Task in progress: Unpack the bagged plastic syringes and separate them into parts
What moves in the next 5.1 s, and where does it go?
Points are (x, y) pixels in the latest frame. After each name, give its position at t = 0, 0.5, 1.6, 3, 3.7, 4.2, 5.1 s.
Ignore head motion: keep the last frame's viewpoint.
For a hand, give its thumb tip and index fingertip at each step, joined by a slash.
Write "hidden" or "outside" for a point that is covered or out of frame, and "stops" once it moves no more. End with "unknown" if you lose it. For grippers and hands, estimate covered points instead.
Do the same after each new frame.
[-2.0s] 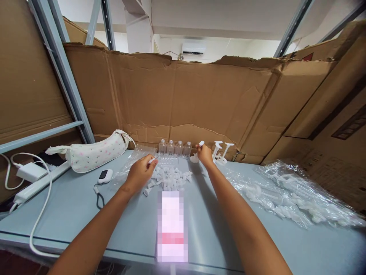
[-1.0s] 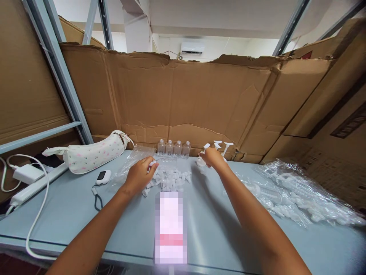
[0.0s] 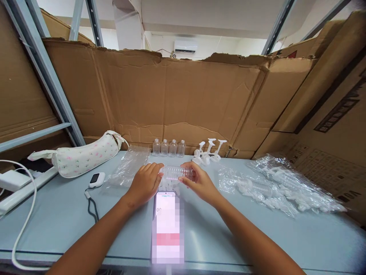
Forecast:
clear syringe barrel: (176, 173) (170, 182) (178, 176) (186, 161) (185, 161) (174, 154) (159, 153)
left hand: (161, 173)/(166, 168) (155, 179)/(154, 184) (167, 171)/(168, 187) (166, 176)/(165, 166) (169, 173)/(170, 171) (166, 176)/(168, 171) (159, 171)/(159, 167)
right hand: (180, 176)/(182, 170) (173, 189)/(172, 181) (188, 179)/(181, 172) (191, 170)/(193, 160) (190, 171)/(191, 160) (174, 160)/(175, 150) (159, 159)/(163, 158)

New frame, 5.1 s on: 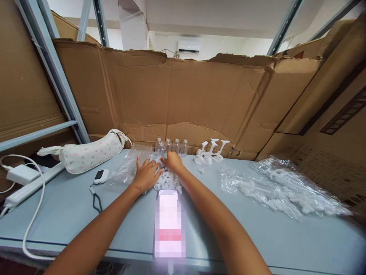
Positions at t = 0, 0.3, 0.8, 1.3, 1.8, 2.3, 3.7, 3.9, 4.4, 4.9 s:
clear plastic syringe bag: (256, 191) (256, 191) (253, 190) (239, 189) (227, 192) (213, 195) (194, 177) (193, 171) (189, 157) (187, 155)
left hand: (162, 169)/(162, 166) (162, 170)/(162, 168) (166, 174)/(168, 174) (171, 171)/(175, 172) (173, 179)/(178, 180) (190, 204)/(199, 195) (178, 190)/(182, 177) (175, 177)/(175, 174) (173, 168)/(172, 162) (171, 169)/(171, 163)
right hand: (162, 158)/(166, 156) (189, 161)/(190, 161) (233, 175)/(232, 174) (241, 174)/(245, 175) (230, 177)/(232, 185) (222, 173)/(226, 181) (206, 151)/(208, 159) (209, 150)/(211, 145) (223, 153)/(216, 154) (214, 156)/(211, 157)

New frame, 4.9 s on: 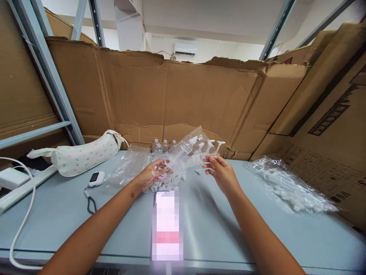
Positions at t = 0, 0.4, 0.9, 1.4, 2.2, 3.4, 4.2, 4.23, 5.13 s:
clear plastic syringe bag: (185, 157) (194, 153) (211, 146) (235, 140) (220, 146) (182, 193) (175, 194) (176, 194) (179, 172)
left hand: (168, 170)/(168, 164) (166, 170)/(165, 164) (161, 169)/(165, 165) (157, 164)/(162, 160) (163, 161)/(166, 161) (175, 185)/(169, 159) (172, 178)/(163, 158) (172, 178)/(163, 158) (164, 170)/(161, 156)
right hand: (211, 157)/(208, 158) (223, 155)/(221, 156) (235, 152)/(233, 154) (259, 152)/(257, 154) (245, 154)/(242, 156) (190, 177)/(193, 159) (188, 182)/(187, 162) (188, 182)/(187, 162) (194, 175)/(191, 162)

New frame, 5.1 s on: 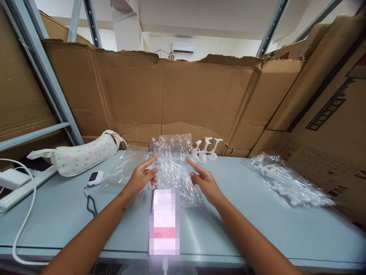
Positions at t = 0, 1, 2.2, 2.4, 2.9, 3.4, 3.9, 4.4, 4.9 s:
clear plastic syringe bag: (174, 170) (171, 161) (127, 162) (125, 163) (123, 164) (125, 167) stops
white syringe plunger: hidden hidden hidden (159, 155) (184, 143) (180, 148) (158, 173) (158, 170) (174, 150)
clear syringe barrel: hidden hidden (173, 157) (175, 153) (188, 157) (188, 168) (175, 183) (179, 180) (209, 153)
left hand: (160, 168)/(158, 155) (165, 176)/(165, 159) (145, 168)/(148, 166) (144, 166)/(146, 166) (144, 167)/(144, 168) (157, 167)/(159, 159) (166, 173)/(169, 172) (158, 164)/(159, 165) (175, 142)/(174, 139)
right hand: (190, 172)/(188, 160) (181, 186)/(180, 163) (184, 161)/(177, 154) (184, 158)/(179, 149) (187, 166)/(188, 157) (193, 176)/(186, 165) (176, 193)/(169, 180) (182, 188)/(178, 174) (209, 159)/(209, 152)

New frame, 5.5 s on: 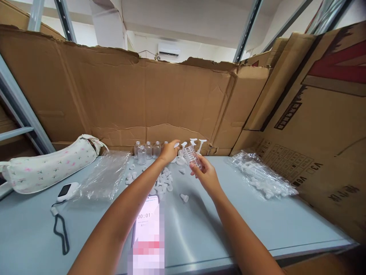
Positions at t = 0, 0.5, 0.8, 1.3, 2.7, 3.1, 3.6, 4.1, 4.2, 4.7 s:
clear syringe barrel: (192, 157) (193, 161) (182, 166) (161, 205) (158, 185) (157, 184) (158, 177) (151, 156) (149, 156) (146, 156)
left hand: (179, 147)/(180, 141) (187, 170)/(188, 160) (172, 170)/(173, 163) (150, 203)/(142, 201) (151, 187)/(148, 184) (149, 186)/(151, 180) (149, 181)/(148, 197) (144, 187)/(149, 178) stops
right hand: (190, 163)/(191, 155) (192, 163)/(192, 158) (202, 157)/(186, 164) (174, 188)/(159, 201) (171, 191)/(164, 177) (171, 189)/(165, 177) (178, 176)/(168, 170) (152, 162)/(156, 155) (149, 163)/(154, 157) (153, 161)/(159, 158)

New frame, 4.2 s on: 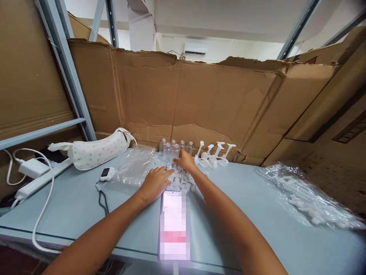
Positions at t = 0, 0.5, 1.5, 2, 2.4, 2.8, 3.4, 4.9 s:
clear plastic syringe bag: (307, 195) (307, 195) (307, 195) (299, 192) (295, 190) (245, 155) (195, 170) (191, 175)
left hand: (169, 181)/(174, 172) (170, 180)/(173, 174) (171, 181)/(176, 177) (171, 180)/(175, 177) (171, 180)/(175, 177) (175, 177)/(181, 171) (173, 176)/(173, 178) (174, 169)/(176, 181)
right hand: (174, 159)/(178, 155) (178, 158)/(184, 156) (208, 183)/(210, 179) unknown

